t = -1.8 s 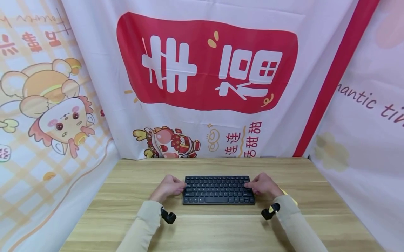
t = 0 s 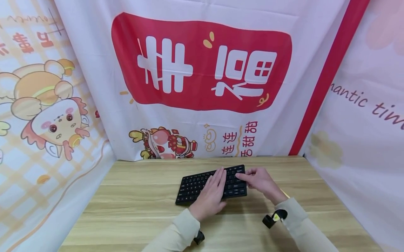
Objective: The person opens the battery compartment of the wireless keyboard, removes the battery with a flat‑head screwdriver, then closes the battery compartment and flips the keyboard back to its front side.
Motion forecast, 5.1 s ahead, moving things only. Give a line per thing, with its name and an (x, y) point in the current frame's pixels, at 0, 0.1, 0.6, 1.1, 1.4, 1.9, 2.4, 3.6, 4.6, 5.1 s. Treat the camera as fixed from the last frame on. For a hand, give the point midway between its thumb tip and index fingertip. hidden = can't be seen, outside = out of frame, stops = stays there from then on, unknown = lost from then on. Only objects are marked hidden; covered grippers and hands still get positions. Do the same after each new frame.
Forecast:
black wireless keyboard: (211, 185) (211, 185) (205, 172) (192, 162) (189, 168) (202, 169) (212, 185) (213, 193) stops
black battery cover: hidden hidden hidden hidden (218, 170) (231, 160) (236, 171) (236, 180) hidden hidden
left hand: (223, 185) (221, 184) (210, 167) (189, 156) (177, 158) (170, 161) (178, 185) (179, 191) stops
right hand: (237, 176) (236, 175) (232, 164) (223, 177) (216, 182) (230, 172) (240, 182) (241, 188) (231, 180) (230, 181)

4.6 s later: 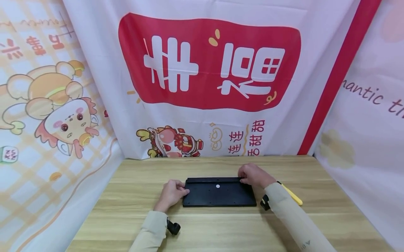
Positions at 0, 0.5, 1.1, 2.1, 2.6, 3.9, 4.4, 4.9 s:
black battery cover: hidden hidden (241, 179) (237, 177) (235, 169) stops
right hand: (237, 179) (237, 180) (237, 179) (237, 176) (235, 169) (270, 169) (283, 190) (280, 192)

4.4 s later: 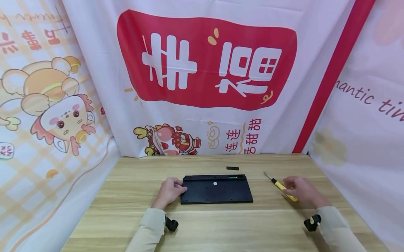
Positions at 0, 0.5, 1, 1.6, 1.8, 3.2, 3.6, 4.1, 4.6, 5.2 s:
yellow-handled screwdriver: (282, 188) (282, 187) (277, 178) (262, 171) (257, 171) (246, 168) (252, 170) (254, 175) (261, 176) (279, 179)
green battery: (233, 178) (233, 178) (233, 178) (233, 178) (233, 178) (233, 178) (233, 178) (233, 177) (224, 193) (224, 193)
right hand: (279, 187) (276, 188) (271, 181) (256, 174) (251, 174) (246, 169) (250, 171) (251, 176) (257, 175) (274, 181)

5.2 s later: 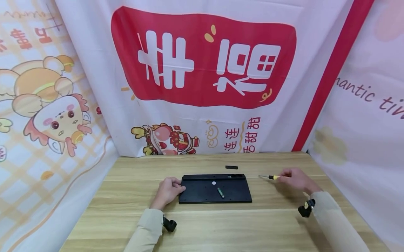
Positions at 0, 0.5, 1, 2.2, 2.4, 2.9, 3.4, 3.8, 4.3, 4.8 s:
yellow-handled screwdriver: (278, 178) (279, 185) (281, 187) stops
black battery cover: (232, 167) (232, 167) (232, 167) (232, 167) (232, 167) (232, 168) (232, 167) (230, 167) (231, 169) (235, 175)
green battery: (221, 193) (221, 193) (221, 193) (232, 164) stops
right hand: (273, 179) (271, 185) (223, 186) (229, 166) (229, 163) (228, 164) (229, 163) (229, 169) (231, 169) (232, 174)

